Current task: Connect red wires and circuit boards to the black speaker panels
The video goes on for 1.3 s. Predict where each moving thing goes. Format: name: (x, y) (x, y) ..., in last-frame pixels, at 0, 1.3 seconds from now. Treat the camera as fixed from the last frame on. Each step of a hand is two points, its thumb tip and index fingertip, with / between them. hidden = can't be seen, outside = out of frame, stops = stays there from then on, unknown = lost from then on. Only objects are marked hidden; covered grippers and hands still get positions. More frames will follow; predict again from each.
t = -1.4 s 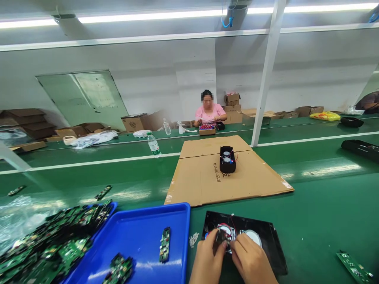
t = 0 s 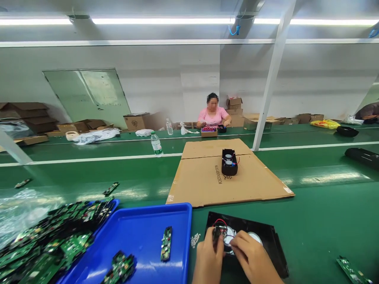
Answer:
small green circuit board: (217, 238) (224, 242)
left hand: (218, 234)/(224, 234) (223, 240)/(231, 239)

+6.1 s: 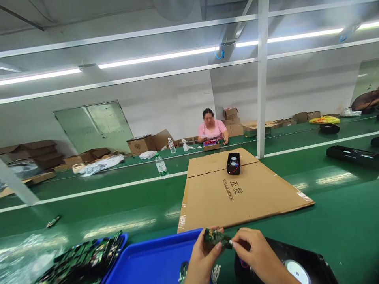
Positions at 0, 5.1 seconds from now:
small green circuit board: (217, 238) (256, 263)
left hand: (222, 243)/(216, 230) (258, 273)/(261, 251)
right hand: (231, 244)/(231, 254) (272, 270)/(267, 279)

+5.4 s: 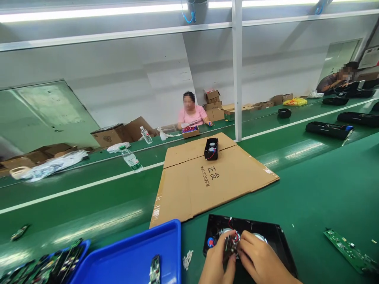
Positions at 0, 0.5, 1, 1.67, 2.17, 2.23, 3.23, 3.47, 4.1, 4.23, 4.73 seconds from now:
small green circuit board: (229, 245) (231, 246) (232, 244) (221, 237) (218, 236) (218, 236) (224, 248) (225, 248) stops
left hand: (229, 254)/(237, 233) (232, 247)/(242, 238) (232, 250)/(237, 232) (222, 239)/(226, 224) (221, 235)/(222, 225) (222, 236)/(223, 225) (228, 246)/(228, 239) (228, 247)/(230, 240) (230, 248)/(234, 241) stops
right hand: (242, 247)/(233, 253) (243, 246)/(229, 233) (245, 239)/(232, 235) (251, 236)/(245, 242) (245, 256)/(236, 255) (244, 254)/(237, 254) (239, 241)/(236, 249) (240, 242)/(238, 250) (243, 246)/(242, 253) (243, 246)/(242, 253) (241, 248)/(240, 254)

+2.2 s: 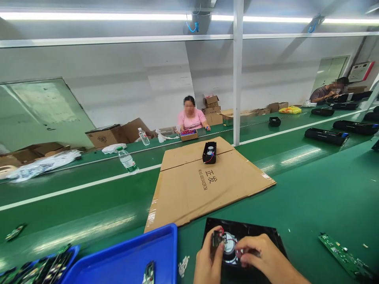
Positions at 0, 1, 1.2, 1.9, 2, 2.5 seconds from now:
small green circuit board: (216, 241) (222, 254) (223, 253) stops
left hand: (219, 242)/(221, 230) (226, 251)/(226, 245) (226, 252)/(228, 246) (228, 253)/(231, 246) stops
right hand: (242, 259)/(235, 259) (237, 246)/(234, 254) (238, 247)/(236, 256) (241, 252)/(240, 259) (241, 251)/(240, 258) (239, 254)/(238, 260)

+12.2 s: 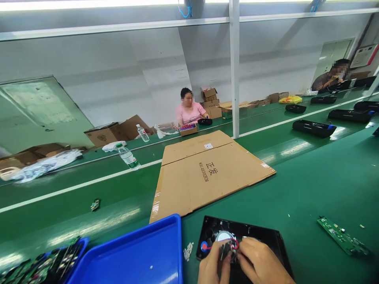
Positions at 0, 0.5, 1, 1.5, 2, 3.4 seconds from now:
right hand: (239, 252)/(235, 260) (241, 247)/(236, 255) (240, 246)/(228, 243) (245, 242)/(239, 249) (238, 245)/(232, 249) (237, 247)/(234, 258)

